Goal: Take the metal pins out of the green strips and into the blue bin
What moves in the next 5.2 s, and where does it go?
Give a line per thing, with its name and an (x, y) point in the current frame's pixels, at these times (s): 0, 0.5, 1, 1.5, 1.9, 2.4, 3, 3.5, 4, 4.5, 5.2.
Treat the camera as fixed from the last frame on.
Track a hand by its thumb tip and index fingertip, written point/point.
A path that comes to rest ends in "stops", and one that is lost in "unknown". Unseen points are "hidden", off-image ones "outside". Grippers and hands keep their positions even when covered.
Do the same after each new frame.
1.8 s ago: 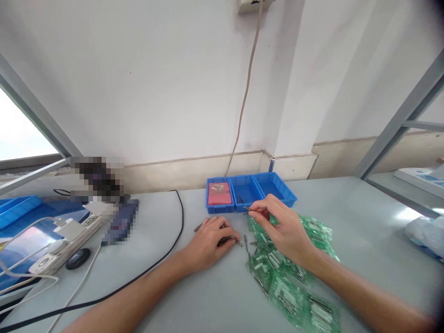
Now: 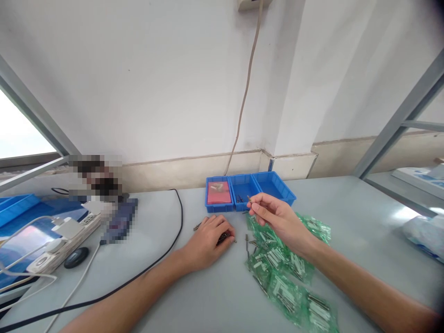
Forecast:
metal pin: (247, 241) (247, 241) (247, 241) (247, 241) (244, 241) (243, 233) (245, 227) (245, 220) (244, 212) (248, 205) (249, 205)
right hand: (251, 203)/(250, 207) (257, 202)/(252, 206) (256, 206)/(245, 197) (243, 233)/(245, 237) (244, 239)/(250, 242) (247, 233)/(247, 240) (250, 229)/(246, 229) (248, 222)/(247, 225) (248, 212)/(243, 210) (251, 205)/(247, 204) (252, 203)/(249, 204)

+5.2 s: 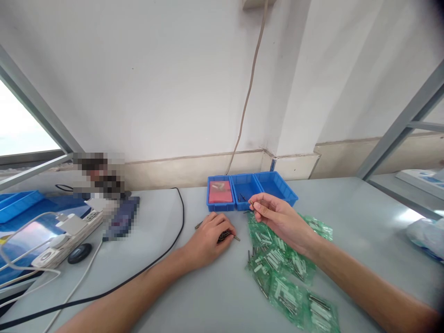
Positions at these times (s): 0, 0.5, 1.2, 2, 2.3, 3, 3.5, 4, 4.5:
metal pin: (251, 204) (253, 203) (251, 203) (255, 200) (254, 202) (254, 201) (255, 196) (250, 205) (257, 198)
right hand: (254, 202)/(251, 203) (255, 200)/(251, 201) (253, 203)/(248, 205) (257, 199)/(259, 209) (253, 203)/(258, 208) (255, 202)/(254, 210) (257, 198)/(253, 202) (251, 206)/(255, 206) (257, 199)/(256, 200)

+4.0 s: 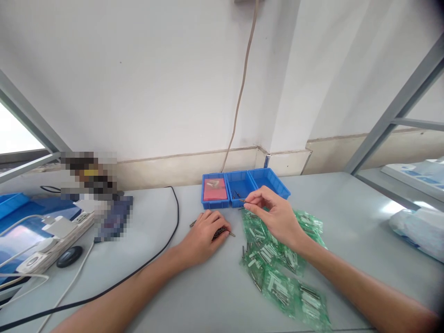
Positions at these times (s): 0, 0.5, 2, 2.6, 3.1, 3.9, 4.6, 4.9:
metal pin: (244, 202) (250, 195) (247, 194) (246, 194) hidden hidden hidden hidden
metal pin: (232, 235) (232, 235) (232, 235) (232, 235) (233, 235) (240, 212) (247, 198) (248, 195)
left hand: (227, 232)/(230, 233) (227, 232)/(230, 234) (227, 232)/(230, 234) (227, 233)/(230, 234) (227, 232)/(227, 234) (229, 235)/(230, 234) (227, 231)/(224, 217) (229, 235)/(226, 218)
right hand: (245, 203)/(248, 203) (251, 196)/(249, 196) (249, 196)/(248, 201) (251, 193)/(250, 192) (237, 233)/(242, 237) (244, 207)/(247, 212) (249, 198)/(246, 198) (251, 196)/(247, 196)

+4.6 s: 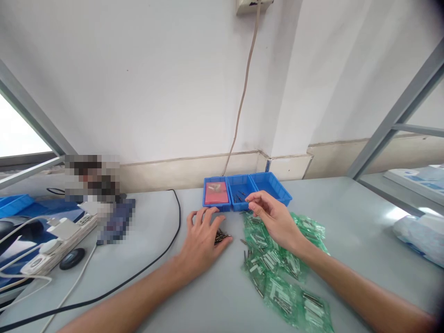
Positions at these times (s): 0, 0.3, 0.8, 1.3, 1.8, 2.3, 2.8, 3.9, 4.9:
metal pin: (248, 202) (249, 199) (251, 198) (252, 197) (254, 194) (256, 194) (256, 194) (253, 198) (252, 200)
bunch of metal pins: (221, 237) (222, 239) (225, 241) (230, 241) stops
left hand: (229, 236)/(226, 221) (230, 239)/(227, 222) (231, 242)/(237, 230) (233, 243)/(246, 229) (238, 242)/(247, 228) (237, 242)/(244, 230) (241, 246)/(247, 228) (238, 246)/(245, 239) (236, 247)/(241, 241)
right hand: (250, 202)/(247, 202) (252, 200)/(249, 200) (254, 197)/(251, 199) (255, 197)/(251, 198) (257, 194)/(253, 196) (259, 194)/(255, 195) (259, 192)/(254, 194) (255, 195)/(250, 198) (254, 197)/(249, 201)

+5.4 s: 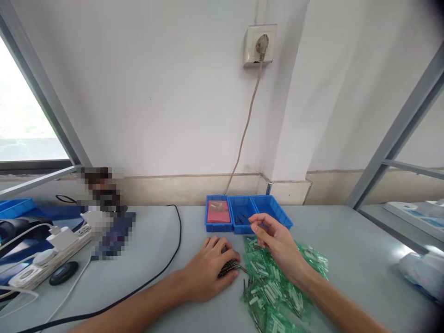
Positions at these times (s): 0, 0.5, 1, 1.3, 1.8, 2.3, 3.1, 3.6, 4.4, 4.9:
metal pin: (250, 222) (256, 220) (254, 220) (254, 221) (257, 218) (260, 223) (258, 221) (257, 224) (261, 223) (256, 229)
bunch of metal pins: (229, 267) (232, 268) (232, 264) (233, 262) stops
left hand: (236, 274)/(240, 265) (237, 273)/(240, 265) (237, 271)/(241, 266) (236, 265)/(240, 264) (236, 266)/(238, 266) (236, 266)/(236, 268) (237, 261)/(236, 268) stops
right hand: (253, 223)/(250, 222) (258, 217)/(253, 220) (255, 221)/(253, 220) (255, 219)/(252, 221) (259, 218)/(254, 219) (263, 217)/(256, 223) (260, 219)/(256, 223) (257, 224)/(256, 225) (261, 224)/(260, 231) (255, 230)/(260, 232)

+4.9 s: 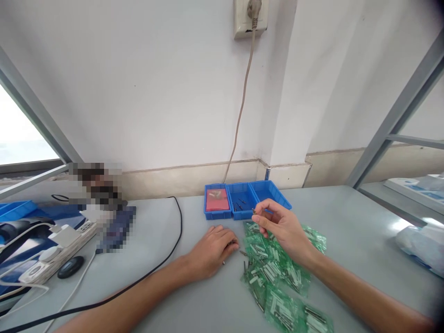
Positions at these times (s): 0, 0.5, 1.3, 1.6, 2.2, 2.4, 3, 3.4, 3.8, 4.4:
metal pin: (243, 253) (243, 253) (243, 253) (243, 253) (243, 253) (243, 253) (234, 245) (234, 246) (250, 230) (255, 207)
left hand: (237, 245)/(235, 249) (235, 244)/(233, 249) (235, 243)/(232, 249) (235, 244)/(232, 249) (236, 242)/(232, 249) (235, 242)/(233, 248) (229, 235)/(229, 241) (231, 235)/(229, 241) (240, 250)/(230, 243) (234, 243)/(231, 241)
right hand: (252, 214)/(258, 216) (257, 214)/(257, 221) (254, 213)/(254, 219) (258, 210)/(257, 217) (260, 206)/(257, 211) (262, 206)/(254, 208) (242, 252)/(246, 260) (246, 244)/(251, 252) (250, 219)/(252, 228) (256, 206)/(253, 206)

